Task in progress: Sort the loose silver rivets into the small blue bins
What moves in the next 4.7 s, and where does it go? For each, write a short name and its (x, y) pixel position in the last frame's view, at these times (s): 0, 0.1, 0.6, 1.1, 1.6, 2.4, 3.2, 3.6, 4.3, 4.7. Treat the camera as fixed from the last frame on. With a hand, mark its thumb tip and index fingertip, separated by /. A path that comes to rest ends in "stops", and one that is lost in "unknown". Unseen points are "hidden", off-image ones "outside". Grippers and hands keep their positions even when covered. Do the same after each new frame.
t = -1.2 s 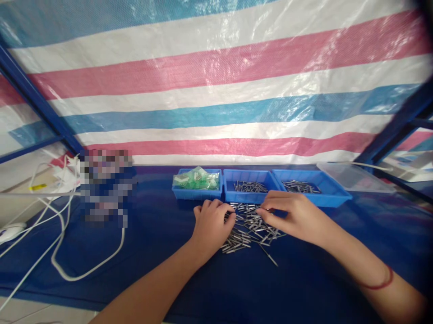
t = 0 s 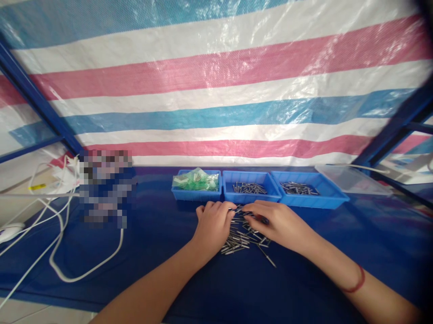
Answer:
pile of silver rivets: (245, 232) (245, 232) (245, 232) (245, 232) (245, 232) (250, 226) (254, 229) stops
silver rivet: (239, 211) (238, 210) (245, 205) (243, 209) (248, 206) hidden hidden hidden hidden hidden
silver rivet: hidden hidden hidden hidden hidden hidden (246, 207) (244, 210) (273, 182) hidden
left hand: (232, 212)/(236, 211) (234, 212)/(239, 211) (240, 210)/(241, 204) (240, 207)/(241, 206) (241, 210)/(244, 211) (257, 252)/(250, 214) (243, 210)/(243, 208) (240, 208)/(240, 206) (255, 231)/(249, 215) (250, 232)/(249, 233)
right hand: (249, 218)/(242, 216) (249, 218)/(242, 216) (250, 206)/(248, 209) (244, 212)/(243, 222) (253, 204)/(254, 210) (254, 221)/(253, 219) (250, 210)/(248, 216) (247, 215)/(245, 222) (281, 181)/(281, 186) (300, 175)/(300, 177)

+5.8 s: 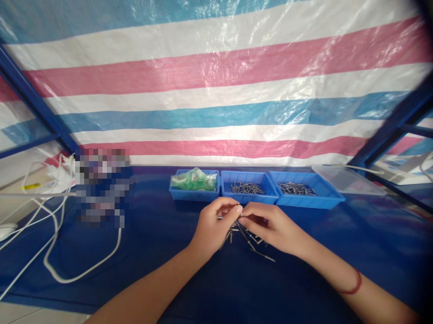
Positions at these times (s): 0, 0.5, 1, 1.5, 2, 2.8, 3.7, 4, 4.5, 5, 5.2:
silver rivet: (241, 212) (241, 210) (273, 180) hidden hidden hidden hidden hidden hidden hidden hidden
silver rivet: hidden hidden hidden hidden (244, 211) (243, 210) (250, 195) (294, 186) hidden hidden hidden
left hand: (239, 208)/(238, 206) (240, 209)/(240, 208) (246, 221)/(241, 207) (242, 225)/(242, 226) (239, 213)/(240, 214) (240, 211)/(241, 211) (240, 214)/(238, 204) (246, 230)/(241, 220) (240, 223)/(236, 223) (235, 214)/(235, 217) (234, 210)/(237, 213)
right hand: (241, 222)/(242, 225) (241, 216)/(240, 221) (280, 181)/(278, 185) (270, 190)/(267, 186) (253, 216)/(248, 217) (247, 212)/(246, 213) (260, 199)/(259, 203) (299, 183)/(303, 188) (273, 190)/(275, 192) (253, 213)/(251, 212) (252, 214)/(247, 216)

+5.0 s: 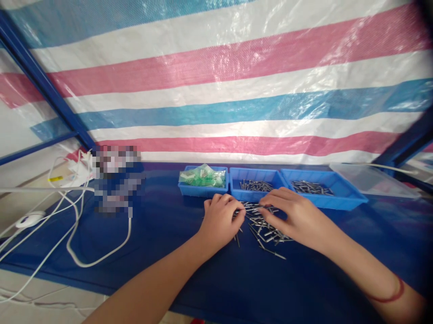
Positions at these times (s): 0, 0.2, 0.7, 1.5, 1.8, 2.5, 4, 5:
silver rivet: hidden (248, 206) (248, 209) (309, 182) hidden hidden hidden hidden
left hand: (243, 211)/(243, 214) (243, 207)/(245, 210) (246, 203)/(247, 205) (251, 224)/(252, 219) (248, 217)/(247, 221) (249, 207)/(248, 203) (258, 233)/(254, 226) (255, 213)/(259, 213)
right hand: (262, 210)/(260, 210) (261, 212)/(256, 213) (252, 212)/(250, 219) (313, 182)/(317, 184) (295, 182)/(295, 184) (254, 215)/(254, 220) (288, 187)/(287, 191) (253, 217)/(251, 220)

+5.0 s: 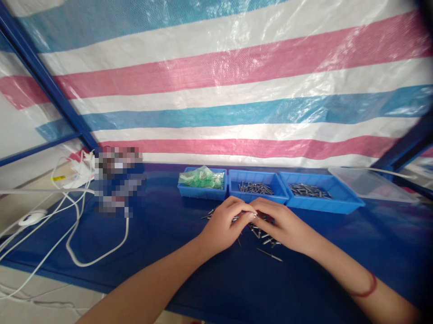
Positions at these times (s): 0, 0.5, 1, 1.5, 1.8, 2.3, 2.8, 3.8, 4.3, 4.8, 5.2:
silver rivet: (254, 212) (250, 207) (252, 206) (258, 193) (315, 186) hidden hidden hidden hidden hidden hidden
silver rivet: hidden hidden hidden hidden hidden hidden (252, 211) (253, 201) (321, 189) hidden hidden
left hand: (252, 215)/(256, 215) (247, 208)/(249, 209) (249, 212)/(251, 211) (246, 210)/(246, 200) (255, 230)/(253, 224) (249, 216)/(248, 217) (249, 212)/(251, 211) (245, 211)/(245, 196) (252, 227)/(248, 215) (242, 219)/(243, 217) (242, 216)/(241, 219)
right hand: (251, 218)/(248, 221) (255, 210)/(251, 213) (255, 205)/(255, 208) (269, 197)/(267, 200) (317, 184)/(324, 189) (290, 186)/(289, 189) (250, 215)/(250, 221) (263, 202)/(261, 204) (325, 189)/(331, 192) (300, 184)/(301, 186) (261, 210)/(261, 215)

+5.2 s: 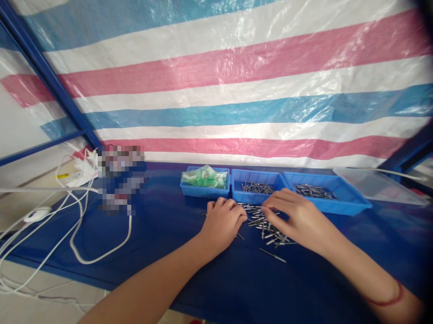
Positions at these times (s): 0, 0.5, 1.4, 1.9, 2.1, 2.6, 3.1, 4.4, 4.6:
silver rivet: hidden hidden (253, 211) (253, 209) (255, 208) (287, 182) hidden hidden hidden
left hand: (246, 216)/(245, 220) (246, 218)/(245, 221) (255, 220)/(255, 216) (257, 220)/(254, 222) (255, 216)/(251, 220) (255, 228)/(255, 220) (255, 247)/(255, 229) (259, 229)/(256, 214) (261, 228)/(257, 214)
right hand: (266, 211)/(265, 216) (258, 220)/(256, 224) (259, 213)/(254, 215) (256, 212)/(256, 214) (260, 210)/(257, 211) (297, 188)/(296, 189) (310, 182)/(312, 183) (265, 216)/(261, 222) (265, 213)/(254, 213)

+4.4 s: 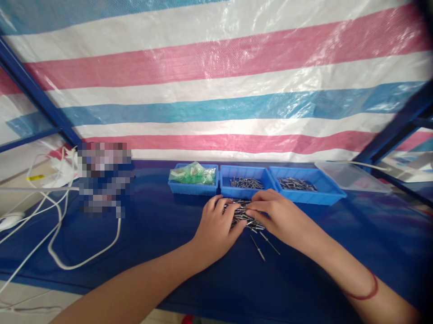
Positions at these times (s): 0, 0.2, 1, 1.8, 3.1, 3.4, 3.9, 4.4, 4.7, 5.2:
pile of silver rivets: (244, 216) (242, 218) (235, 218) (235, 218) (235, 218) (235, 218) (235, 218) (235, 218) (235, 218) (237, 209)
silver rivet: (258, 249) (258, 249) (258, 249) (258, 249) (258, 249) (258, 249) (258, 249) (258, 249) (258, 249) (252, 270)
silver rivet: hidden hidden hidden hidden (242, 205) (242, 203) (298, 183) hidden hidden hidden
left hand: (246, 223)/(242, 209) (247, 223)/(244, 208) (241, 212)/(242, 214) (265, 266)/(269, 255) (241, 213)/(244, 213) (238, 210)/(238, 211) (266, 279)/(270, 251) (248, 236)/(253, 235) (240, 225)/(249, 222) (241, 228)/(244, 212)
right hand: (250, 211)/(247, 217) (250, 208)/(241, 208) (242, 207)/(239, 208) (297, 175)/(302, 172) (246, 204)/(244, 207) (247, 206)/(242, 207) (302, 181)/(306, 185) (269, 195)/(268, 198) (261, 243)/(256, 222) (252, 256)/(251, 239)

